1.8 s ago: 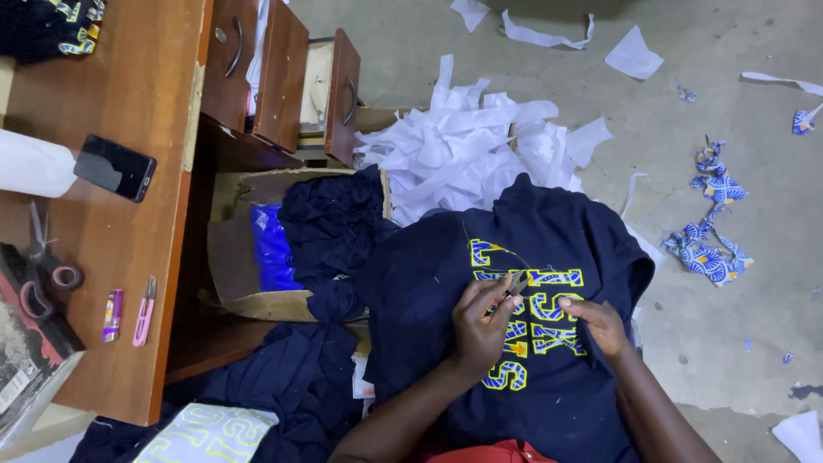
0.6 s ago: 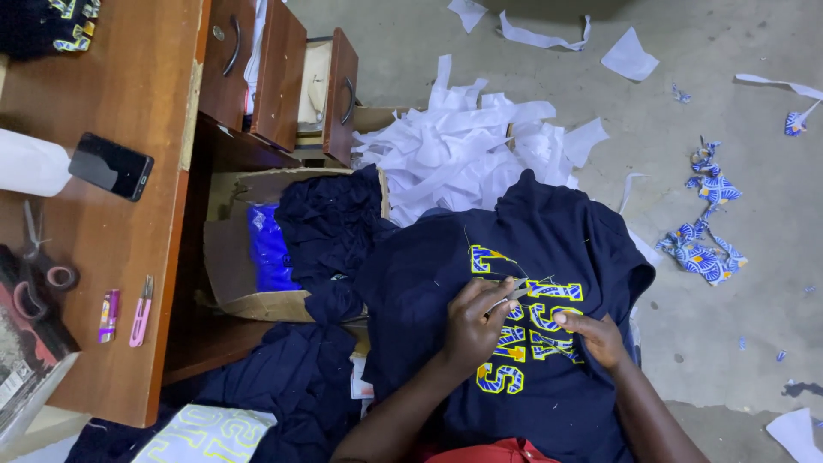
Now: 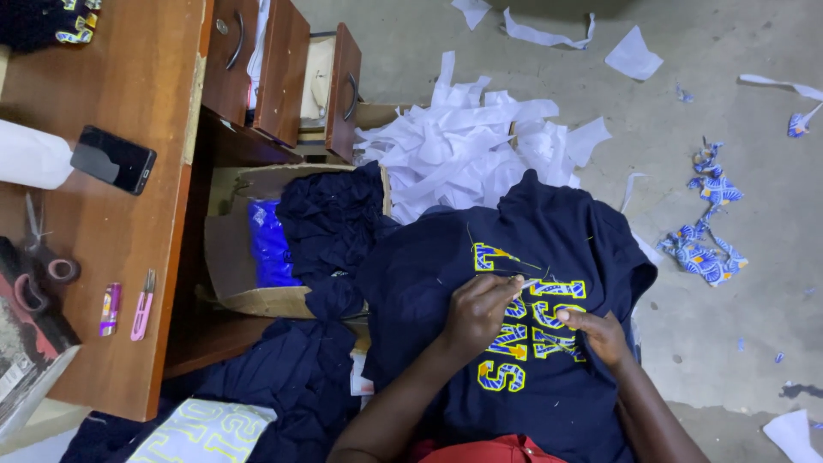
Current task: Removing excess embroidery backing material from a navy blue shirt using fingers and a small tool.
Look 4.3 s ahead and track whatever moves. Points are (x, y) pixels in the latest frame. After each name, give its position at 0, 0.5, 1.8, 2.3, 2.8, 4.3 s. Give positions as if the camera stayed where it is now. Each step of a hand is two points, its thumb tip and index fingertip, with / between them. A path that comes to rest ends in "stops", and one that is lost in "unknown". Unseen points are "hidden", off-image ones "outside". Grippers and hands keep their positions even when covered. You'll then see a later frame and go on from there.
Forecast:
small red-handled thread snips: (523, 284) (523, 287) (518, 298) (512, 290) (529, 311) (526, 288)
right hand: (573, 321)/(568, 298) (568, 320)/(567, 296) (561, 327)/(555, 312) (556, 319)/(547, 307) (546, 321)/(546, 309) (540, 323)/(541, 304)

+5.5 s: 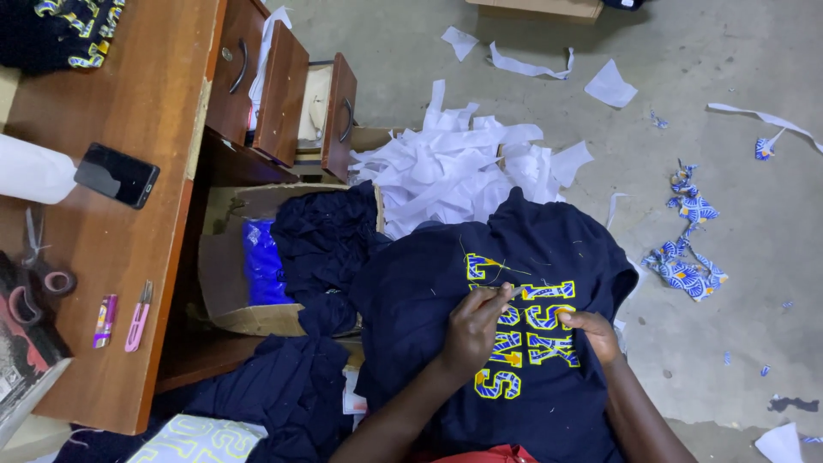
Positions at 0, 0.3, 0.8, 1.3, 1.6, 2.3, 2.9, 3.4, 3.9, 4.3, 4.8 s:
small red-handled thread snips: (511, 295) (528, 307) (531, 295) (532, 305) (534, 306) (531, 298) (532, 297) (529, 295) (535, 295) (534, 289) (544, 296)
left hand: (504, 308)/(511, 283) (520, 317)/(528, 290) (527, 306)/(535, 287) (526, 313)/(534, 295) (532, 313)/(536, 292) (520, 306)/(532, 290) (525, 306)/(535, 289) (524, 305)/(535, 290) (528, 301)/(538, 288) (526, 298)/(537, 282) (535, 312)/(546, 300)
right hand: (566, 321)/(547, 314) (549, 321)/(550, 304) (548, 326)/(554, 296) (546, 324)/(552, 295) (546, 325)/(554, 299) (541, 327)/(547, 306) (544, 327)/(550, 305) (542, 326)/(550, 302) (542, 326)/(550, 303) (542, 321)/(551, 293) (575, 306)/(583, 285)

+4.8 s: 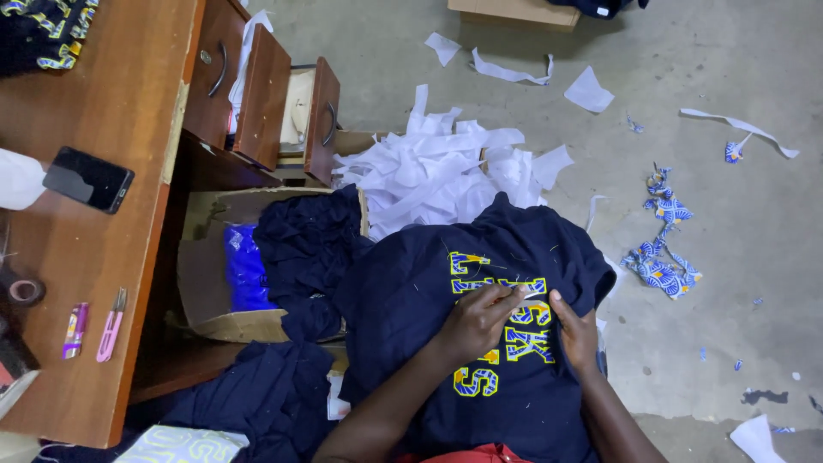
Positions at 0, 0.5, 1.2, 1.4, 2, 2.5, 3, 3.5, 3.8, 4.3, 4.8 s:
small red-handled thread snips: (525, 291) (522, 292) (521, 293) (522, 298) (518, 294) (529, 310) (530, 301) (524, 301) (522, 298) (518, 300) (521, 305)
left hand: (517, 307)/(527, 294) (514, 303)/(524, 291) (510, 303)/(521, 289) (512, 302)/(524, 288) (518, 312)/(517, 285) (527, 323)/(528, 295) (532, 314)/(530, 290) (518, 313)/(519, 288) (520, 311)/(525, 282) (518, 310)/(520, 279) (520, 318)/(517, 292)
right hand: (555, 300)/(563, 279) (554, 302)/(564, 279) (544, 307)/(559, 279) (541, 308)/(555, 281) (552, 305)/(548, 302) (552, 308)/(550, 300) (552, 304)/(548, 296) (557, 302)/(554, 289) (553, 306)/(551, 292) (558, 305)/(553, 292) (555, 314)/(554, 293)

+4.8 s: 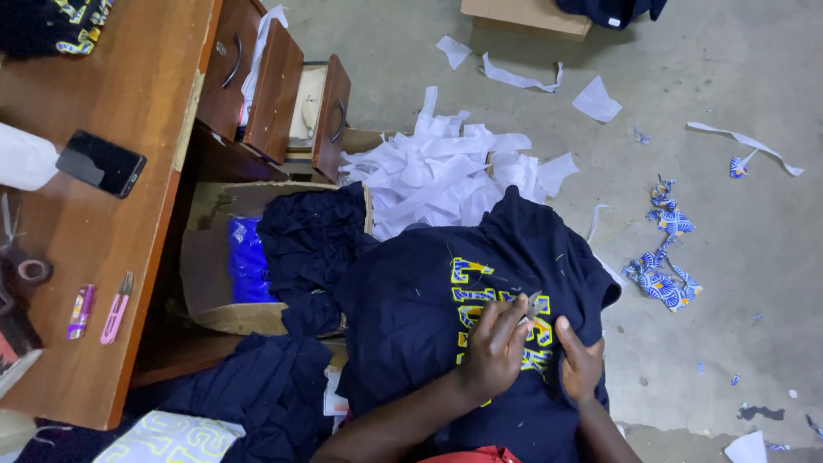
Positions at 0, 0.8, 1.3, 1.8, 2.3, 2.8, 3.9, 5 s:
small red-handled thread snips: (529, 311) (522, 340) (512, 355) (516, 359) (480, 341) (504, 348) (493, 349) (492, 341)
left hand: (527, 324)/(526, 297) (522, 361)/(522, 331) (501, 376)/(500, 367) (517, 374)/(540, 364) (498, 362)/(486, 314) (502, 364)/(500, 337) (490, 364)/(494, 337) (484, 348)/(503, 334)
right hand: (561, 322)/(560, 302) (564, 362)/(571, 318) (570, 312)/(536, 309) (557, 334)/(541, 329) (552, 369)/(549, 344) (547, 382)/(549, 356) (561, 350)/(542, 348) (555, 344)/(542, 335)

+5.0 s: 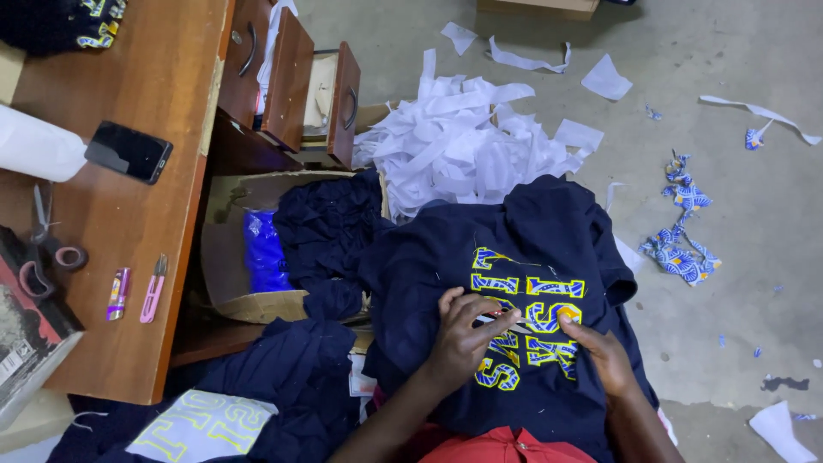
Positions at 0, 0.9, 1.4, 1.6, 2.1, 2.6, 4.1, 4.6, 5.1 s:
small red-handled thread snips: (507, 323) (524, 324) (515, 326) (522, 344) (485, 315) (485, 304) (501, 341) (506, 341) (488, 351)
left hand: (499, 330)/(518, 315) (523, 334)/(535, 314) (512, 339)/(519, 316) (518, 355)/(527, 334) (493, 321)/(500, 302) (487, 309)/(496, 288) (489, 351)/(494, 330) (494, 348)/(500, 333) (503, 387)/(522, 372)
right hand: (568, 326)/(554, 319) (603, 304)/(579, 291) (552, 353)/(545, 329) (570, 333)/(557, 320) (552, 347)/(541, 330) (523, 349)/(516, 339) (558, 310)/(540, 315) (554, 309)/(531, 314) (564, 296)/(556, 288)

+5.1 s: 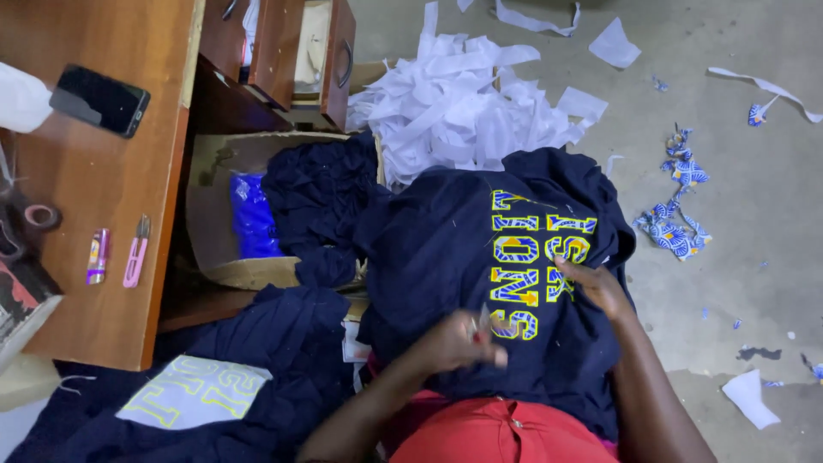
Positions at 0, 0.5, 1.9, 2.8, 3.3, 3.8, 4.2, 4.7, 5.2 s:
small red-handled thread snips: (484, 324) (455, 298) (511, 308) (527, 311) (520, 315) (520, 320) (522, 320) (524, 320) (504, 308)
left hand: (499, 360)/(516, 345) (487, 317)/(505, 304) (510, 319)/(525, 293) (527, 322)/(536, 303) (524, 321)/(534, 307) (518, 331)/(531, 315) (522, 329)/(534, 309) (519, 325)/(528, 310) (499, 315)/(507, 299)
right hand: (559, 269)/(550, 261) (567, 255)/(548, 256) (560, 301)/(546, 297) (550, 303)/(550, 292) (553, 308)/(544, 291) (557, 304)/(544, 296) (554, 304)/(540, 302) (555, 317)/(545, 306) (572, 309)/(548, 307)

